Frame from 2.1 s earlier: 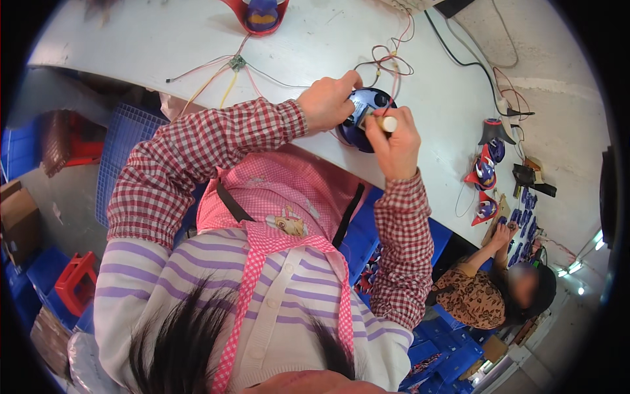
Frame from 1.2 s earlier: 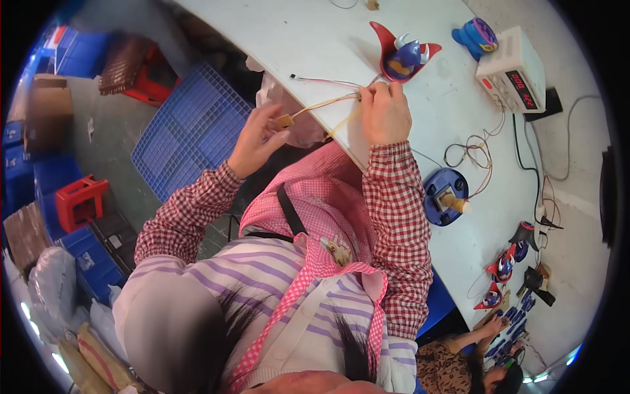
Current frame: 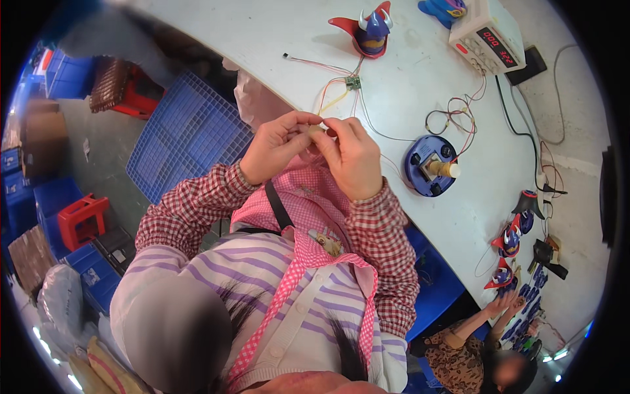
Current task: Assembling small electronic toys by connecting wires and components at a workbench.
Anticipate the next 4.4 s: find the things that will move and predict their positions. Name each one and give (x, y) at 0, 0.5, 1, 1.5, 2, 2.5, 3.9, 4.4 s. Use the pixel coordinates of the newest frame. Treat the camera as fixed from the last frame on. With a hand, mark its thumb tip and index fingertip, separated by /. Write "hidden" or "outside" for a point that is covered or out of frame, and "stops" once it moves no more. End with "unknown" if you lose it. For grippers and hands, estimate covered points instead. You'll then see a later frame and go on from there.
left hand: (311, 137)/(319, 120) (292, 131)/(298, 114) (282, 103)/(293, 83) (345, 75)/(349, 76) (353, 78)/(358, 73) (277, 124)/(282, 117) (304, 135)/(311, 126) (307, 133)/(316, 124)
right hand: (321, 136)/(326, 126) (310, 151)/(318, 144) (290, 139)/(290, 135) (311, 156)/(307, 152) (316, 159)/(311, 156) (319, 155)/(315, 156) (317, 157)/(313, 152) (317, 169)/(318, 160)

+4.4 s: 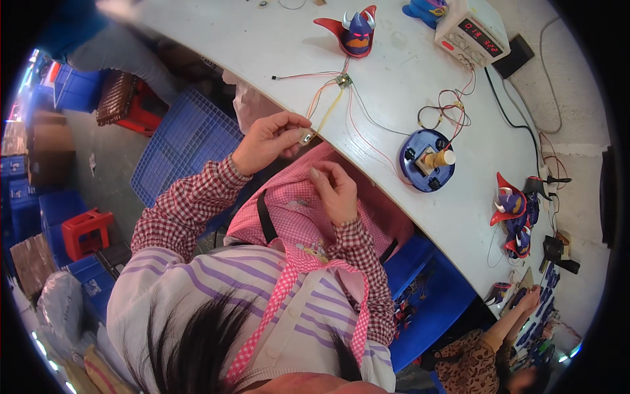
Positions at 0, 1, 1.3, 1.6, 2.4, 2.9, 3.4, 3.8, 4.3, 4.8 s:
wired test plug with tan handle: (436, 160) (436, 160) (436, 160) (436, 160) (477, 159) stops
horned purple toy head with red collar: (355, 34) (355, 34) (355, 34) (355, 34) (355, 34) (355, 34) (371, 37) (415, 103) (433, 149) (198, 1)
round blue toy base: (427, 161) (427, 161) (427, 161) (427, 161) (432, 162) (424, 159) (424, 159) (424, 159) (435, 134) outside
small circuit board with wires and switch: (343, 82) (340, 81) (342, 82) (338, 80) (338, 80) (338, 80) (353, 82) (432, 138) hidden hidden
right hand: (313, 172)/(313, 163) (313, 147)/(317, 136) (312, 148)/(316, 139) (323, 168)/(331, 158) (478, 152)/(480, 155) (475, 135)/(490, 133) (352, 90)/(358, 83) (433, 148)/(441, 140) (449, 152)/(461, 144) (373, 124)/(386, 114)

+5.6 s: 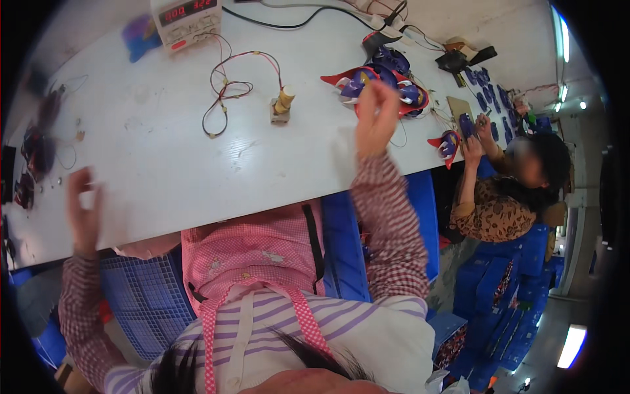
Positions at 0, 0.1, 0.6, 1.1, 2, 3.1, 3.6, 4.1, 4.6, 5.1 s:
wired test plug with tan handle: (282, 105) (282, 105) (282, 105) (282, 105) (282, 105) (235, 144) (232, 161) (228, 155) (216, 173) (216, 173)
horned purple toy head with red collar: (351, 87) (351, 87) (357, 85) (361, 142) (118, 163) (100, 169) stops
round blue toy base: (382, 77) (382, 77) (374, 90) (381, 110) (237, 155) (229, 159) (222, 160) (210, 181) stops
left hand: (99, 189)/(90, 167) (196, 203)/(194, 170) (359, 105)/(345, 65) (352, 159)/(355, 114) (112, 179)/(124, 143) (208, 144)/(206, 133) (205, 148)/(204, 135) (164, 155)/(155, 137) (186, 261)/(186, 250) (172, 245)/(185, 232)
right hand: (361, 96)/(371, 82) (386, 72)/(395, 60) (374, 80)/(377, 70) (393, 92)/(390, 83) (240, 118)/(236, 115) (231, 149)/(231, 133) (230, 162)/(229, 149) (226, 163)/(226, 147) (192, 239)/(181, 232) (194, 248)/(182, 238)

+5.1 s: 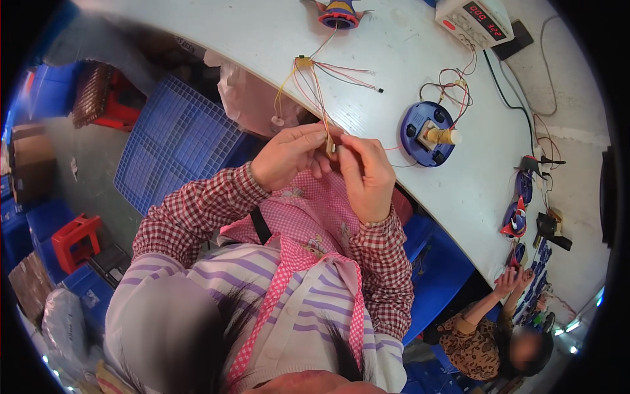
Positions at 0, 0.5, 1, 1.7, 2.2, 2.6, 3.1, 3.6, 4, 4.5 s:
left hand: (319, 133)/(338, 137) (318, 132)/(336, 126) (318, 138)/(335, 127) (311, 70)/(316, 55) (311, 60)/(312, 53) (308, 69)/(313, 51) (271, 112)/(269, 92) (293, 145)/(302, 141) (321, 141)/(326, 145) (322, 145)/(321, 153)
right hand: (341, 157)/(344, 139) (330, 150)/(334, 133) (325, 147)/(331, 144) (350, 131)/(346, 122) (366, 121)/(360, 115) (361, 123)/(357, 116) (362, 125)/(357, 117) (362, 123)/(358, 114) (338, 147)/(341, 135) (336, 154)/(338, 141)

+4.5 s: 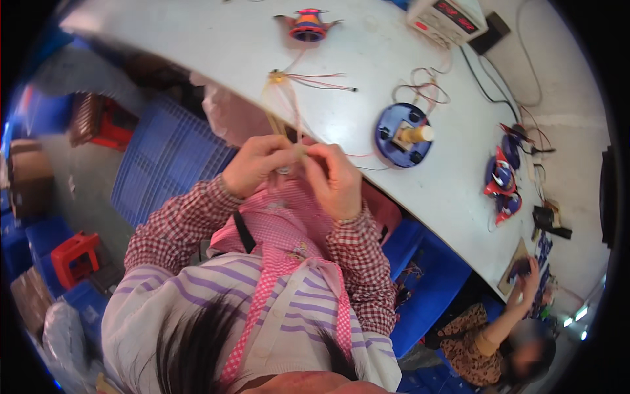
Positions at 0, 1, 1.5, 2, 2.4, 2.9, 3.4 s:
small circuit board with wires and switch: (279, 77) (281, 81) (285, 80) (286, 82) (280, 76) (267, 68) (267, 68)
left hand: (295, 154)/(295, 162) (292, 158)/(293, 165) (295, 159)/(295, 167) (294, 161)/(295, 167) (294, 150)/(296, 154) (324, 108)/(326, 108) (395, 161)/(405, 99)
right hand: (310, 163)/(311, 150) (303, 168)/(305, 160) (305, 170)/(307, 163) (304, 170)/(305, 164) (302, 164)/(307, 152) (405, 163)/(415, 154) (401, 131)/(410, 127)

